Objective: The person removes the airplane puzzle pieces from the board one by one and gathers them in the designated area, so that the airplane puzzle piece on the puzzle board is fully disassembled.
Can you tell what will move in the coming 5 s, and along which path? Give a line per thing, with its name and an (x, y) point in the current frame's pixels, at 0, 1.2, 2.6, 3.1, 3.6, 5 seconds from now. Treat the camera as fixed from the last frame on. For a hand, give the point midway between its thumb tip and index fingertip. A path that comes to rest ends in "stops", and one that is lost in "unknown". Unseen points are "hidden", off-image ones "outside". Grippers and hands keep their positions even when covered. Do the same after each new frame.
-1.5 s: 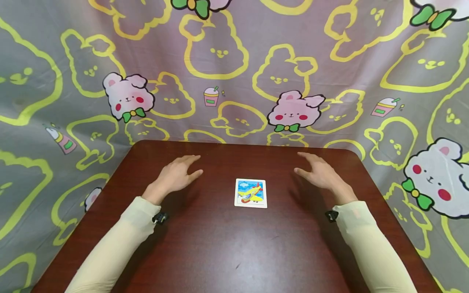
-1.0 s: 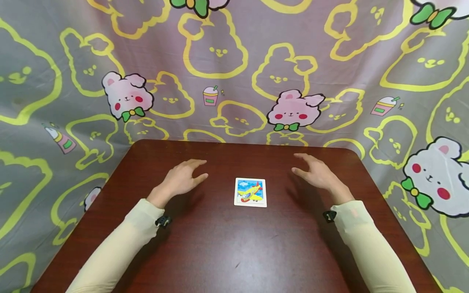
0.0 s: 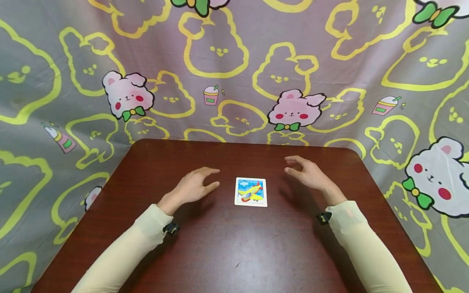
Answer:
left hand: (218, 177) (232, 192) (242, 209) stops
right hand: (285, 164) (271, 169) (256, 177) (252, 178) (247, 180) (245, 181)

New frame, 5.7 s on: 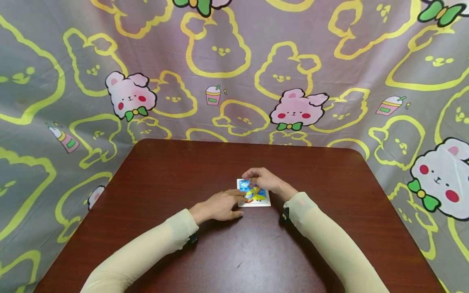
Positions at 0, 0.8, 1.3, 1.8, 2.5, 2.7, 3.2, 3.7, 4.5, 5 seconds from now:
blue puzzle piece with white cloud: (244, 184) (245, 184) (245, 184) (245, 184) (245, 184) (247, 184) (253, 183) (264, 182) (273, 184) (274, 185)
right hand: (246, 180) (246, 180) (245, 180) (245, 181) (246, 182) (247, 182) (255, 181) (266, 180) (275, 181) (276, 181)

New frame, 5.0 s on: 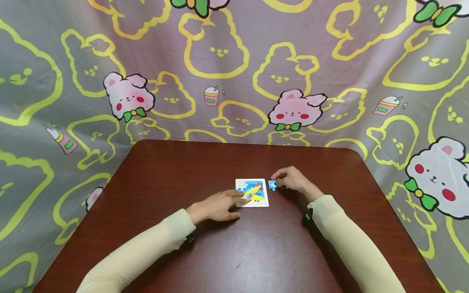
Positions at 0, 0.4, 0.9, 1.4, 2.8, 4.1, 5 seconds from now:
blue sky puzzle piece: (251, 184) (251, 184) (251, 184) (251, 184) (251, 184) (250, 183) (261, 181)
right hand: (274, 182) (271, 179) (262, 177) (255, 179) (252, 181) (251, 180) (262, 177)

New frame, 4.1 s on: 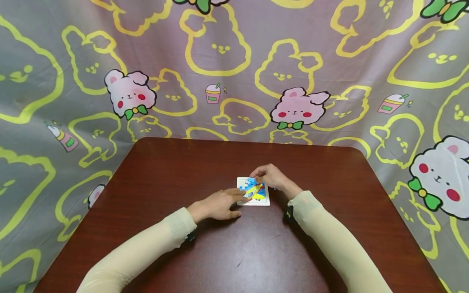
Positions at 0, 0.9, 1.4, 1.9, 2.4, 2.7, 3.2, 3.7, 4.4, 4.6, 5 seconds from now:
blue sky puzzle piece: (251, 181) (262, 180) (272, 178) (280, 178) (286, 180) (288, 183) (289, 183) (288, 185) (288, 185) hidden hidden
right hand: (252, 179) (264, 176) (273, 175) (282, 175) (288, 177) (290, 179) (290, 179) (283, 177) (267, 178) (265, 179) (262, 180)

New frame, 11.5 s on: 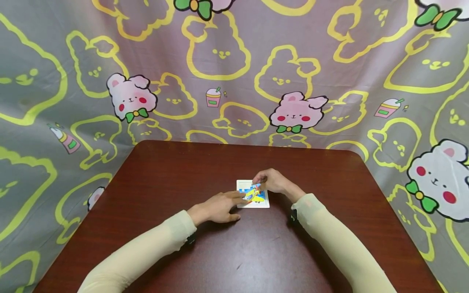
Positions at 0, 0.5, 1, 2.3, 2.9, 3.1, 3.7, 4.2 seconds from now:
puzzle piece with red airplane tail: (256, 188) (257, 188) (258, 188) (277, 180) (290, 179) (293, 181) (300, 185) (301, 186)
right hand: (256, 188) (256, 187) (258, 186) (278, 176) (291, 175) (294, 177) (302, 181) (302, 182)

